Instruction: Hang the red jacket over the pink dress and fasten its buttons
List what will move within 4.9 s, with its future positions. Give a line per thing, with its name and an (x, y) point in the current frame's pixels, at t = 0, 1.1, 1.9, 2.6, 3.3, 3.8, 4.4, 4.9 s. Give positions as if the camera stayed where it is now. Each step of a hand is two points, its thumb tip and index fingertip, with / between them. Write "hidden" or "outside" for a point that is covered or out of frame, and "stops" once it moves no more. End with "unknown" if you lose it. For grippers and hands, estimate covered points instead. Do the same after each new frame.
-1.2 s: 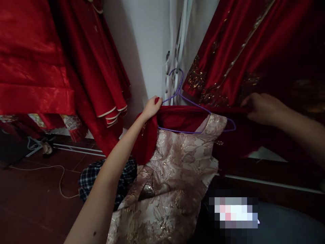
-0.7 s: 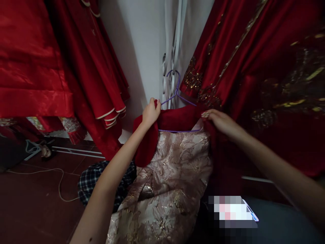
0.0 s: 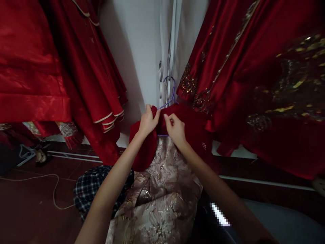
red jacket with ornate buttons: (187, 129) (174, 128) (171, 129) (171, 129) (173, 139) (173, 138) (172, 141) (172, 138)
left hand: (159, 111)/(155, 109) (167, 141)/(162, 136) (168, 143)/(169, 139) (170, 147)/(173, 140) (153, 155)/(151, 153) (152, 146)/(150, 150) (176, 164)/(171, 154) (158, 143)/(157, 142)
right hand: (169, 116)/(170, 122) (173, 141)/(173, 135) (172, 140)/(169, 132) (171, 144)/(173, 133) (190, 153)/(192, 164) (175, 152)/(178, 152) (180, 148)/(177, 148) (168, 149)/(168, 145)

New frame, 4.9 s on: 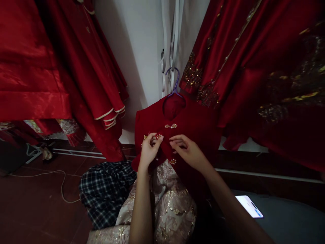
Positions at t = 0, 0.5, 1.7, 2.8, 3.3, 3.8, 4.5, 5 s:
left hand: (162, 138)/(161, 137) (157, 141)/(154, 140) (152, 139)/(151, 136) (156, 160)/(158, 158) (155, 151)/(158, 149) (156, 154)/(158, 153) (156, 155)/(158, 155) (158, 156)/(159, 156)
right hand: (172, 144)/(172, 141) (167, 147)/(167, 145) (156, 136)/(157, 134) (165, 164)/(169, 160) (164, 148)/(166, 146) (161, 151)/(163, 147) (164, 153)/(163, 149) (164, 152)/(162, 150)

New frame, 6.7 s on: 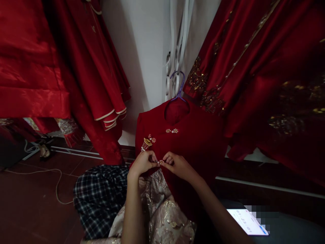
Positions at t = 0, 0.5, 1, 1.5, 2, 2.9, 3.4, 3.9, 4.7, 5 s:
red jacket with ornate buttons: (179, 143) (180, 144) (181, 143) (181, 145) (182, 145) (191, 148) (184, 117) (132, 149) (142, 157) (142, 157)
pink brocade dress: (159, 209) (159, 209) (159, 209) (159, 209) (159, 209) (159, 209) (159, 209) (170, 193) stops
left hand: (159, 166)/(157, 162) (160, 164)/(158, 162) (164, 164)/(159, 156) (153, 142)/(154, 141) (173, 139)/(172, 135) (170, 132)/(171, 130) (144, 126)/(145, 114) (133, 132)/(135, 132) (147, 116)/(148, 116) (137, 121)/(137, 123)
right hand: (163, 165)/(164, 162) (164, 164)/(164, 162) (167, 163)/(168, 161) (169, 174)/(169, 171) (182, 183)/(179, 180) (174, 118)/(172, 115) (197, 123)/(209, 124) (214, 121)/(212, 125) (215, 119)/(213, 115) (229, 125)/(227, 124)

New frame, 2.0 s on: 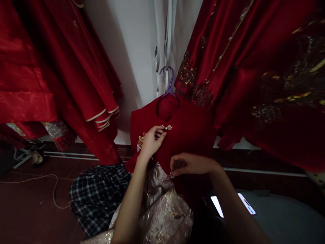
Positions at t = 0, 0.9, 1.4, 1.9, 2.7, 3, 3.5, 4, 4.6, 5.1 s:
red jacket with ornate buttons: (173, 140) (176, 142) (172, 112) (124, 148) (131, 154) stops
pink brocade dress: (158, 207) (158, 207) (158, 207) (165, 187) (165, 185) (164, 185) (163, 189) (165, 189) stops
left hand: (166, 135)/(165, 131) (163, 128)/(164, 126) (137, 123)/(138, 112) (127, 131)/(129, 131) (140, 114)/(141, 114) (130, 119)/(130, 121) (167, 135)/(168, 133) (171, 142)/(171, 140) (172, 145)/(171, 144) (178, 146)/(175, 146)
right hand: (175, 176)/(173, 173) (165, 114)/(164, 111) (188, 117)/(199, 117) (203, 115)/(202, 118) (205, 112)/(203, 109) (218, 117)/(217, 117) (213, 134)/(210, 131) (237, 130)/(230, 127) (226, 123)/(223, 120) (197, 110)/(196, 108)

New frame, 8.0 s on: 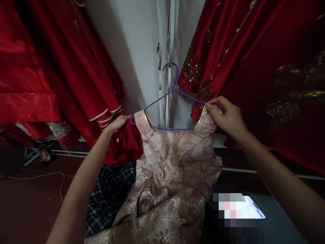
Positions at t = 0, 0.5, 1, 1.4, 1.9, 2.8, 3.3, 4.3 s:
red jacket with ornate buttons: (128, 142) hidden (144, 138) hidden hidden hidden (120, 148) hidden
pink brocade dress: (169, 183) (170, 191) (172, 195) (164, 194) stops
left hand: (132, 117)/(132, 122) (143, 104)/(139, 104) (159, 89)/(156, 96) (153, 108)/(148, 113) (150, 104)/(151, 103) (149, 103)/(152, 110) stops
right hand: (208, 106)/(205, 106) (213, 108)/(216, 106) (208, 111)/(212, 110) (185, 109)/(197, 113) (171, 120)/(166, 122) (170, 123)/(165, 129) (170, 117)/(168, 128) (175, 126)/(170, 130)

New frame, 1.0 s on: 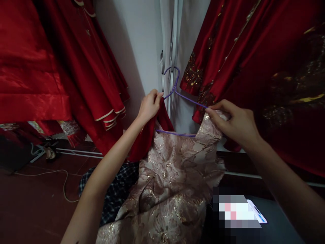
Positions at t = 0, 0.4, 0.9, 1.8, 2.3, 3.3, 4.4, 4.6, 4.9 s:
red jacket with ornate buttons: (149, 132) hidden (131, 134) (122, 140) (131, 140) (125, 143) (124, 138) (146, 127) (161, 122)
pink brocade dress: (172, 186) (163, 186) stops
left hand: (161, 93)/(159, 99) (156, 110)/(150, 114) (153, 106)/(154, 105) (152, 105)/(154, 111) (152, 106)/(153, 111) (151, 107)/(152, 112) (154, 109)/(152, 113) (155, 108)/(151, 113) (158, 107)/(155, 113)
right hand: (207, 114)/(211, 113) (186, 111)/(197, 115) (172, 121)/(167, 123) (171, 124)/(167, 130) (171, 118)/(170, 129) (176, 127)/(171, 131) (170, 130)/(165, 128) (173, 120)/(172, 114) (191, 105)/(187, 102)

